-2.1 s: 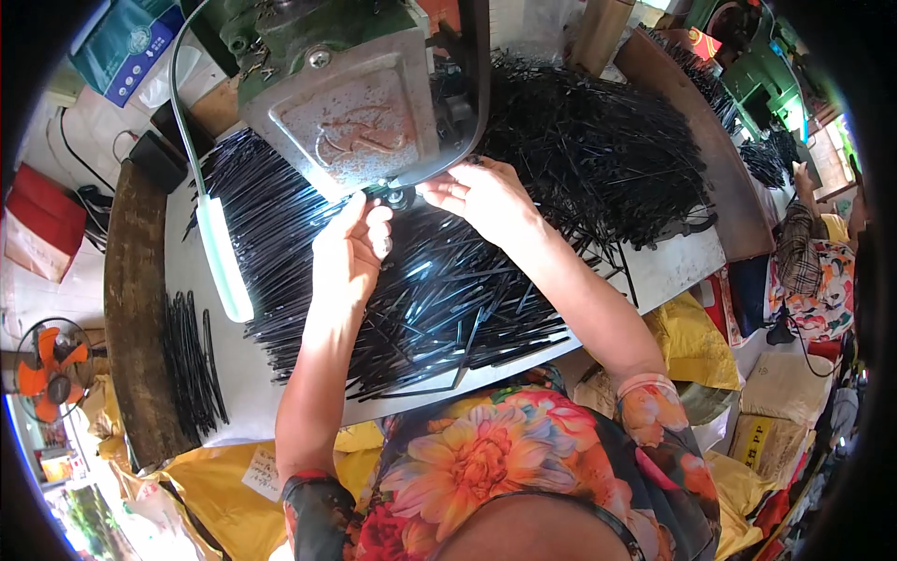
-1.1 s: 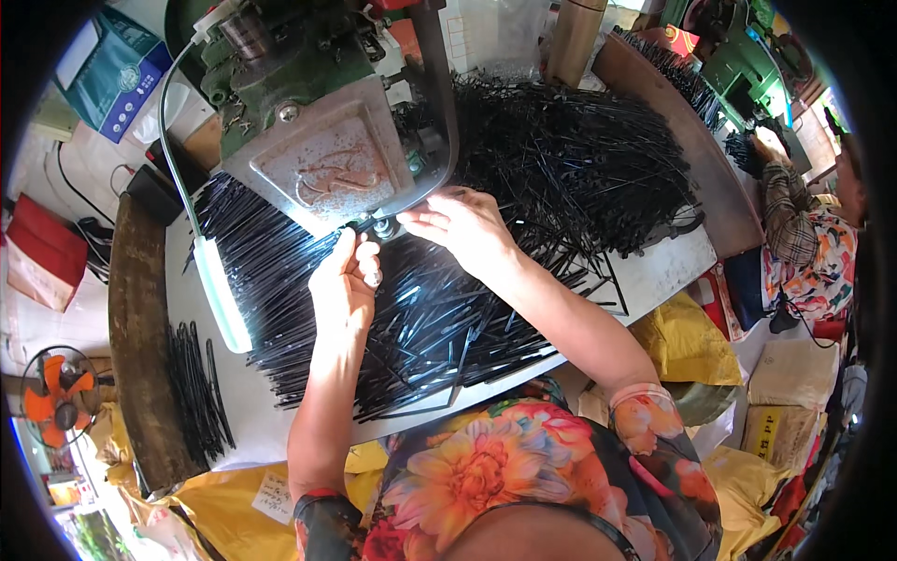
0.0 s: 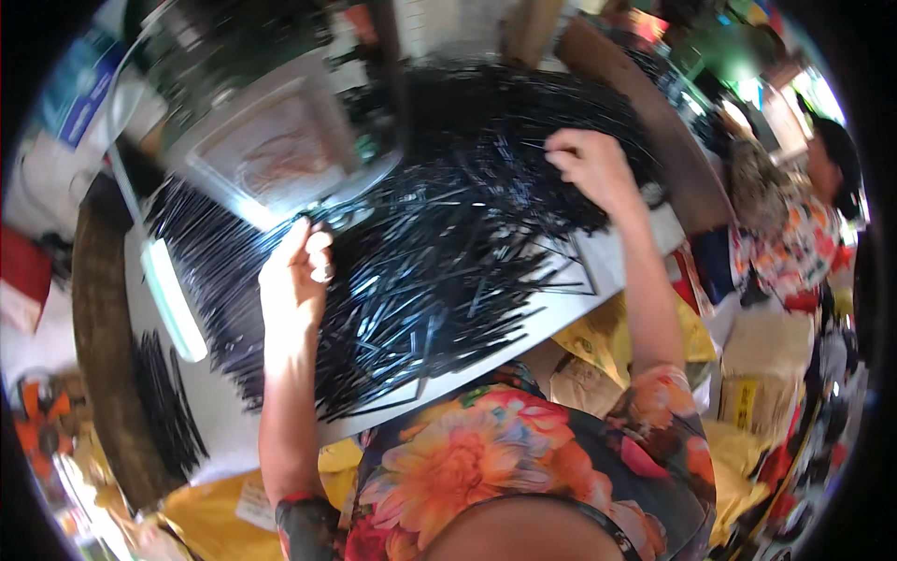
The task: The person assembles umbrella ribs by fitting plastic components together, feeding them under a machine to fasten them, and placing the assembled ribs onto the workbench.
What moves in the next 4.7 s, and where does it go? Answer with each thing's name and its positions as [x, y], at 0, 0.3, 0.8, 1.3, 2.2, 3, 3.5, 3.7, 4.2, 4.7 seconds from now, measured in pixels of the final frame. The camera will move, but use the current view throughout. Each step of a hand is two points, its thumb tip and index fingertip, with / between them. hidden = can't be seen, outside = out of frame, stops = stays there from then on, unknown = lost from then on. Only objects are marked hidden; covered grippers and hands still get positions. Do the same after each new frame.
folded black umbrella rib assembly: [392, 206] [369, 222] [369, 238] [376, 287] [314, 335] [319, 335] [321, 321] stops
thin black umbrella rib: hidden hidden hidden hidden hidden [562, 41] [413, 268] [417, 260] stops
left hand: [294, 227]/[310, 230] [298, 231]/[314, 238] [298, 232]/[310, 250] [299, 268]/[313, 267] [313, 273]/[318, 274] [319, 274]/[322, 279] [326, 256]/[326, 268] [325, 254]/[327, 265] [325, 253]/[332, 256] [328, 251]/[333, 259]
right hand: [545, 161]/[542, 151] [562, 163]/[562, 156] [553, 163]/[552, 155] [523, 153]/[516, 140] [496, 176]/[499, 168] [563, 38]/[551, 15] [351, 227]/[350, 239] [349, 217]/[359, 234] stops

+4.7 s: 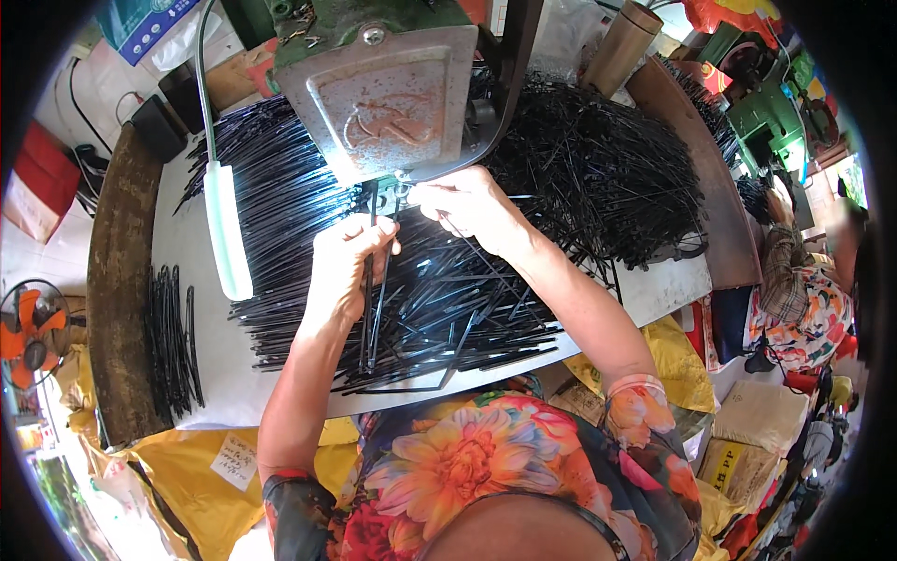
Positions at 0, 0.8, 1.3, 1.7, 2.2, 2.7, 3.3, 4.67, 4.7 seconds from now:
folded black umbrella rib assembly: [373, 292] [368, 292] [354, 291] [355, 297] [371, 295] [369, 293] [370, 291] [372, 272] [372, 270]
thin black umbrella rib: [474, 250] [472, 272] [486, 275] [489, 265] stops
thin black umbrella rib: hidden hidden hidden hidden [491, 264] [476, 256] [471, 257] [408, 275] [408, 274]
left hand: [393, 223]/[394, 232] [389, 226]/[386, 239] [345, 229]/[351, 228] [351, 233]/[357, 230] [387, 227]/[387, 235] [387, 225]/[386, 234] [392, 221]/[389, 234] [388, 216]/[388, 224] [388, 215]/[388, 224]
right hand: [420, 193]/[425, 212] [416, 201]/[416, 218] [415, 247]/[420, 247] [559, 165]/[551, 149] [425, 206]/[430, 219] [417, 198]/[427, 219] [416, 199]/[420, 216] [400, 196]/[402, 217] [399, 196]/[401, 217]

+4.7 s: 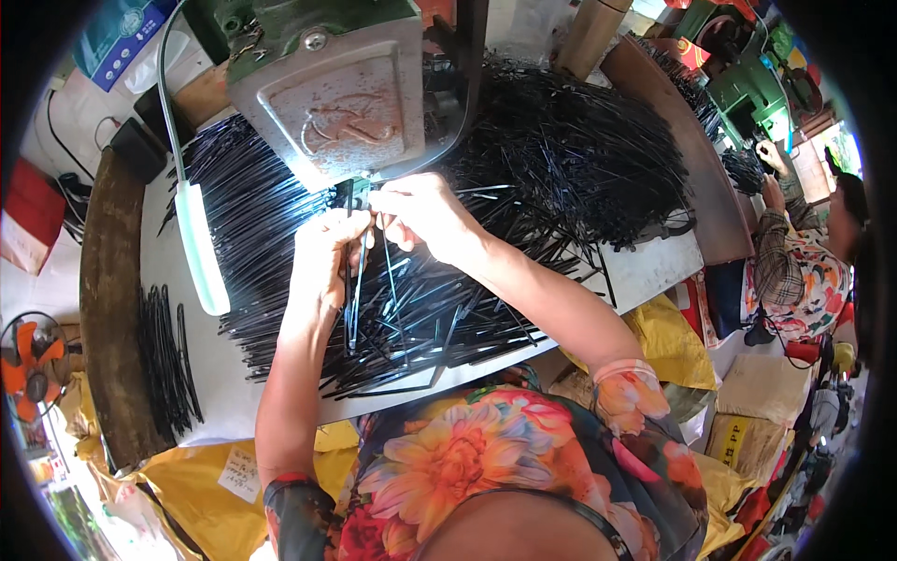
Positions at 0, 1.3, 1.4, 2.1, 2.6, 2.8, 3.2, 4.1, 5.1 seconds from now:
folded black umbrella rib assembly: [352, 273] [195, 349] stops
thin black umbrella rib: hidden [568, 221] [572, 218] [519, 211] [481, 212] [475, 208] [473, 193] stops
black umbrella rib strut: hidden hidden hidden [372, 257] [381, 244] [375, 248] [386, 276] [373, 293] [373, 293]
black umbrella rib strut: hidden hidden hidden hidden hidden hidden hidden [324, 238] [340, 225]
left hand: [366, 216]/[366, 225] [284, 273]/[279, 264] [361, 253]/[357, 250] [378, 241]/[375, 230] [383, 229]/[381, 231] [375, 234]/[379, 238] [385, 238]/[388, 247] [338, 227]/[338, 226] [361, 214]/[358, 198]
right hand: [375, 196]/[379, 217] [549, 188]/[552, 195] [563, 171]/[560, 177] [468, 168]/[465, 177] [427, 199]/[425, 204] [414, 204]/[414, 214] [405, 212]/[404, 226] [417, 198]/[414, 209] [405, 193]/[409, 208]

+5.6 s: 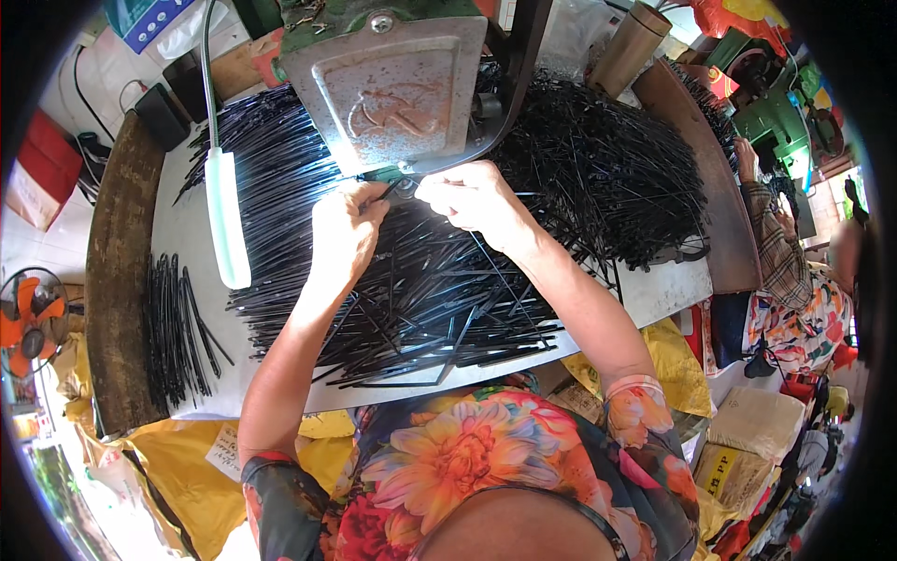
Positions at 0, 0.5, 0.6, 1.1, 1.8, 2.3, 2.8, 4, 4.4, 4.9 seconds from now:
thin black umbrella rib: [498, 194] [496, 194] [493, 196] [489, 192] [481, 168] stops
black umbrella rib strut: [362, 213] [365, 217] [390, 242] [391, 277] [391, 277] [391, 277] [391, 277] hidden hidden hidden
folded black umbrella rib assembly: hidden hidden hidden [353, 258] [360, 209] [366, 206] [365, 203] [411, 182] stops
left hand: [384, 204]/[383, 188] [382, 208]/[380, 192] [397, 222]/[403, 215] [359, 267]/[362, 254] [377, 204]/[376, 186] [389, 199]/[385, 186] [382, 203]/[377, 197] [366, 180]/[387, 192] [365, 176]/[383, 185] [361, 175]/[376, 179]
right hand: [429, 191]/[433, 203] [425, 194]/[419, 209] [423, 195]/[417, 211] [453, 171]/[445, 179] [459, 175]/[444, 170] [454, 172]/[440, 166] [455, 171]/[445, 171] [458, 162]/[440, 160] [456, 164]/[438, 160] [460, 169]/[440, 166]

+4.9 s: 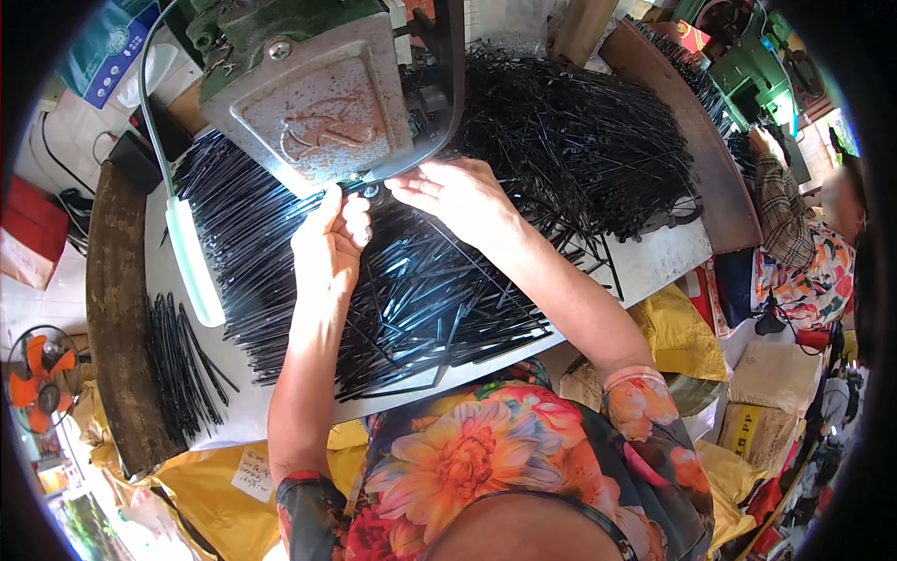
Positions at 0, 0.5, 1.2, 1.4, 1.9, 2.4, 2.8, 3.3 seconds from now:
thin black umbrella rib: [448, 163] [443, 162] [426, 196] [409, 220] [360, 287] [369, 300] stops
folded black umbrella rib assembly: [381, 184] [376, 183] [401, 204] [399, 232] [354, 285] [359, 300] stops
thin black umbrella rib: hidden hidden hidden hidden hidden [603, 171] [561, 187] [452, 242]
left hand: [329, 190]/[345, 190] [326, 190]/[345, 192] [325, 204]/[336, 204] [337, 206]/[341, 207] [349, 210]/[353, 213] [364, 230]/[370, 229] [356, 235]/[363, 236] [363, 230]/[370, 229]
right hand: [426, 167]/[406, 166] [430, 162]/[408, 168] [515, 173]/[504, 176] [606, 159]/[600, 151] [596, 170]/[594, 167] [589, 149]/[588, 139] [518, 148]/[512, 139] [396, 196]/[407, 214]

